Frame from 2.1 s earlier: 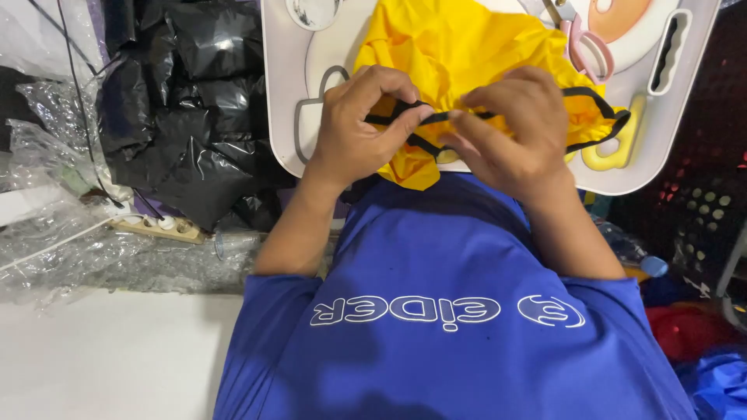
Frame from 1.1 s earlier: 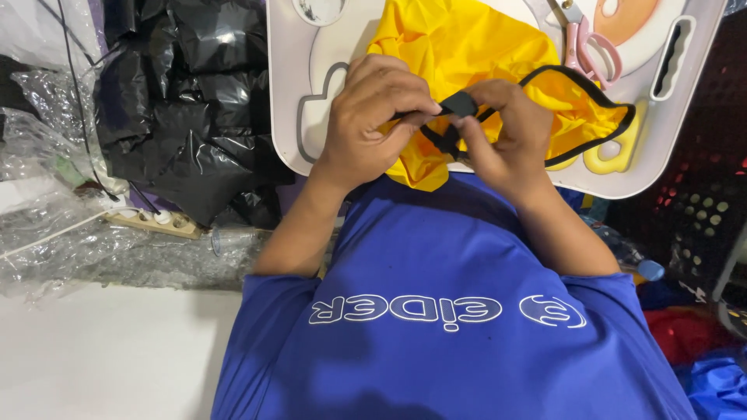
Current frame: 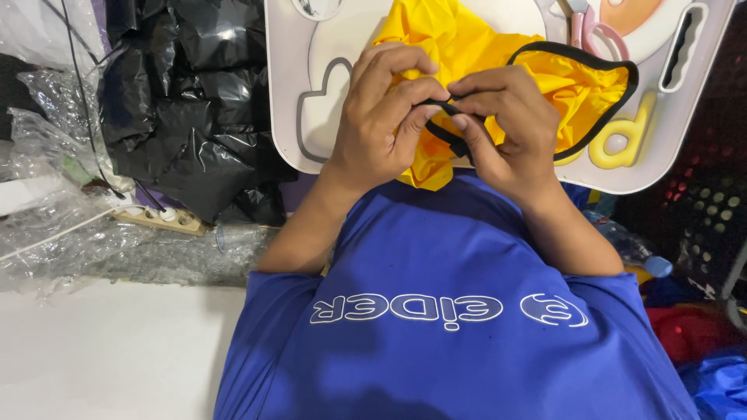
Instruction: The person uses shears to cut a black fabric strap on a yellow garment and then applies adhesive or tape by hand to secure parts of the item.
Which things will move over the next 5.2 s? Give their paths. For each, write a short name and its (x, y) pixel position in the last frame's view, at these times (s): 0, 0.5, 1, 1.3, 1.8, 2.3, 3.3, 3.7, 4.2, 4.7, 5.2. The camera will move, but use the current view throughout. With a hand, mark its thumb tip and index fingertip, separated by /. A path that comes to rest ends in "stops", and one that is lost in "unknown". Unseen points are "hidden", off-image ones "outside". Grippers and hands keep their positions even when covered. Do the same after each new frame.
yellow garment with black trim: (479, 76) (481, 79) (481, 83) (480, 83) (484, 81) (489, 81) (497, 77) (492, 86) (476, 93) (467, 104) (468, 106)
pink-handled shears: (582, 16) (582, 16) (582, 16) (582, 16) (582, 16) (582, 16) (582, 16) (582, 16) (588, 11) (638, 12) (608, 100)
left hand: (432, 96)/(441, 92) (441, 100)/(438, 103) (441, 92)/(439, 103) (457, 112)/(445, 106) (440, 106)/(431, 124) (434, 103)/(428, 133) (440, 104)/(451, 112) (413, 94)/(417, 115) (413, 99)/(418, 102) (414, 100)/(407, 98) (423, 82)/(424, 75)
right hand: (454, 110)/(457, 110) (458, 102)/(464, 111) (455, 108)/(461, 101) (498, 75)/(509, 85) (464, 120)/(477, 125) (466, 121)/(472, 127) (489, 109)/(483, 104) (660, 35)/(656, 31) (598, 34)/(631, 30) (644, 54)/(643, 64) (564, 171)/(573, 148)

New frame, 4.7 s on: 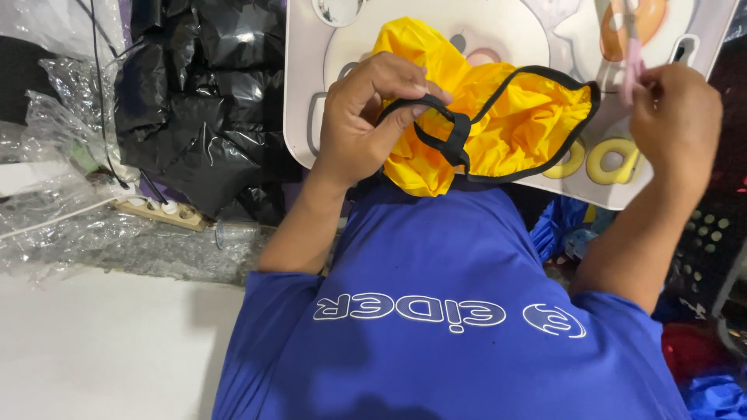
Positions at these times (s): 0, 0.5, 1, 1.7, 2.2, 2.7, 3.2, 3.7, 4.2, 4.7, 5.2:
yellow garment with black trim: (473, 107) (474, 109) (470, 111) (466, 112) (465, 109) (457, 109) (451, 110) (454, 120) (454, 143) stops
pink-handled shears: (631, 41) (603, 112) (519, 152) (516, 149) (519, 152) (520, 150) (520, 146) (512, 158) (501, 154) (515, 153) (510, 156)
left hand: (424, 102)/(418, 98) (434, 85)/(435, 77) (432, 87)/(428, 84) (433, 92)/(420, 92) (432, 95)/(422, 93) (424, 100)/(418, 100) (420, 100)/(409, 102) (422, 100)/(404, 99) (427, 104)/(404, 102) stops
right hand: (637, 82)/(636, 92) (560, 181)/(570, 160) (501, 204)/(536, 168) (513, 171)/(549, 183) (506, 182)/(551, 183) (525, 174)/(558, 177) (555, 167)/(560, 177) (496, 199)/(540, 183) (527, 181)/(535, 186) (526, 182)/(545, 183) (543, 189)/(545, 182)

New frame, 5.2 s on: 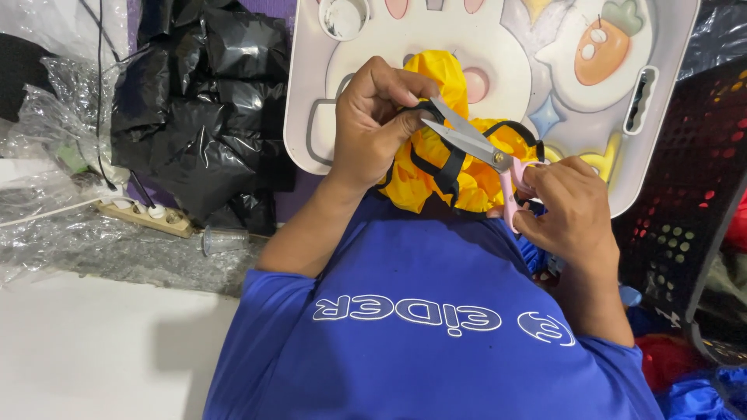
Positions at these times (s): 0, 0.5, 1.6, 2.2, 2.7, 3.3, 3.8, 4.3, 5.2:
yellow garment with black trim: (449, 145) (449, 143) (450, 142) (456, 140) (463, 140) (450, 138) (435, 149) (441, 149) (439, 112)
pink-handled shears: (500, 160) (505, 152) (585, 88) (575, 81) (581, 70) stops
left hand: (430, 111)/(407, 103) (431, 111)/(408, 104) (418, 87)/(432, 81) (420, 92)/(434, 94) (446, 100)/(447, 105) (423, 114)/(424, 115) (394, 97)/(384, 119) (432, 112)/(427, 123) (292, 101)/(302, 131)
right hand: (528, 196)/(530, 189) (498, 189)/(534, 188) (591, 123)/(608, 135) (588, 111)/(604, 119) (538, 103)/(538, 95) (498, 117)/(495, 120) (498, 124)/(494, 126) (489, 120)/(488, 124) (550, 127)/(543, 141)

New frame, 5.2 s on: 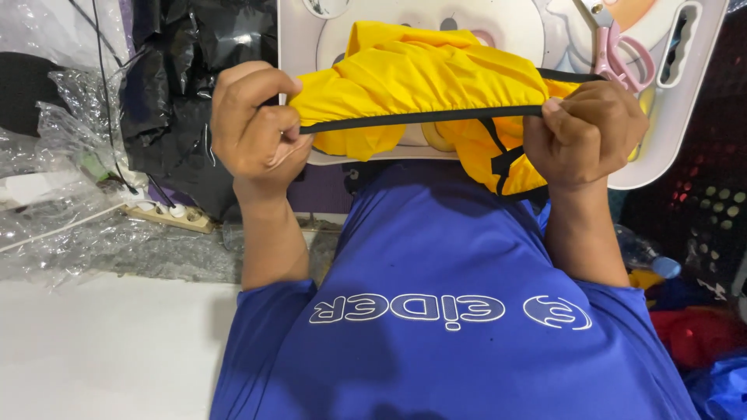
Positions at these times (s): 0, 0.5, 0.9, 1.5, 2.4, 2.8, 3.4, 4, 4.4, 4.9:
yellow garment with black trim: (432, 96) (432, 101) (431, 102) (436, 96) (400, 83) (394, 80) (425, 77) (425, 86) (411, 85) (410, 87)
left hand: (270, 103)/(282, 136) (261, 98)/(273, 143) (268, 102)/(275, 146) (327, 91)/(321, 74) (230, 66)/(178, 46) (244, 64)/(161, 53) (348, 123)/(365, 136) (379, 102)/(390, 122) (301, 87)/(319, 113) (316, 83)/(341, 105)
right hand: (564, 97)/(557, 114) (532, 132)/(563, 135) (560, 112)/(561, 126) (581, 107)/(579, 109) (583, 94)/(576, 87) (587, 89)/(579, 88) (539, 79)/(540, 96) (476, 117)/(483, 127) (497, 117)/(492, 129) (501, 119)/(501, 122)

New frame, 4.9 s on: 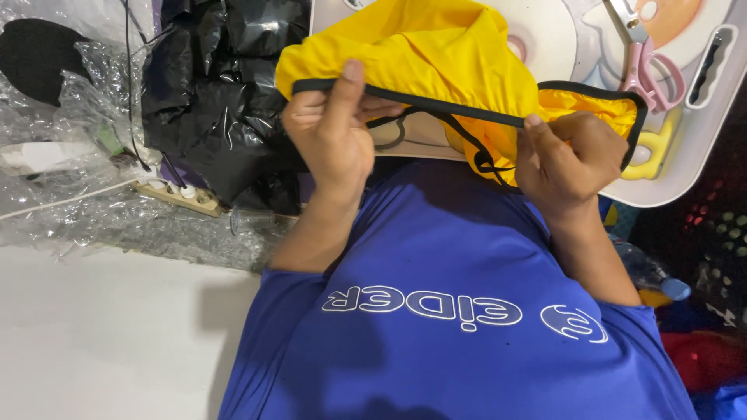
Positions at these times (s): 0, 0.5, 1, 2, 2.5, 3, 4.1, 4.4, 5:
yellow garment with black trim: (446, 79) (458, 70) (455, 76) (441, 72) (466, 66) (451, 70) (448, 54) (460, 63) (497, 56)
left hand: (355, 66)/(375, 91) (433, 90)/(426, 85) (357, 73)/(370, 75) (303, 59)/(328, 76) (444, 95)/(411, 71) (326, 70)/(319, 25) (331, 31)/(352, 50) (448, 84)/(430, 129) (367, 55)/(397, 16)
right hand: (533, 120)/(532, 124) (493, 101)/(495, 118) (553, 102)/(550, 116) (584, 103)/(575, 110) (445, 143)/(467, 130) (587, 72)/(580, 81) (614, 67)/(614, 78) (485, 122)/(547, 99) (672, 96)/(669, 111)

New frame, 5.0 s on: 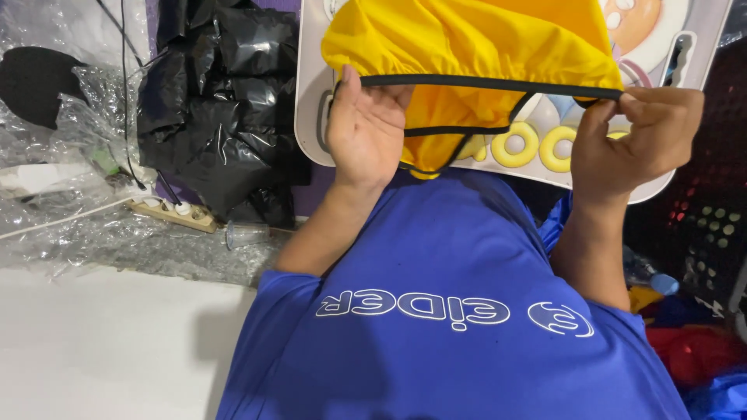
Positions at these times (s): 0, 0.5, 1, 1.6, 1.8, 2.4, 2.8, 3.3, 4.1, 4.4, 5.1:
yellow garment with black trim: (467, 68) (450, 67) (467, 82) (478, 86) (471, 86) (468, 86) (469, 84) (477, 84) (480, 92) (484, 89) (478, 90)
pink-handled shears: (616, 52) (616, 52) (616, 52) (616, 52) (616, 52) (616, 52) (616, 52) (616, 52) (608, 47) (610, 42) (534, 112)
left hand: (347, 71)/(373, 34) (396, 83)/(384, 132) (455, 149)/(450, 116) (406, 103)/(420, 99) (403, 99)/(410, 94) (438, 112)/(427, 106) (430, 101)/(435, 93) (426, 95)/(431, 91) (424, 93)/(429, 96) (430, 96)/(435, 97) (398, 96)/(430, 84)
right hand: (630, 98)/(628, 112) (520, 113)/(573, 96) (486, 91)/(485, 89) (506, 97)/(501, 93) (489, 96)/(488, 80) (455, 100)/(457, 104) (444, 107)/(454, 101) (441, 98)/(450, 106) (619, 83)/(638, 77) (623, 78)/(632, 84) (495, 193)/(521, 153)

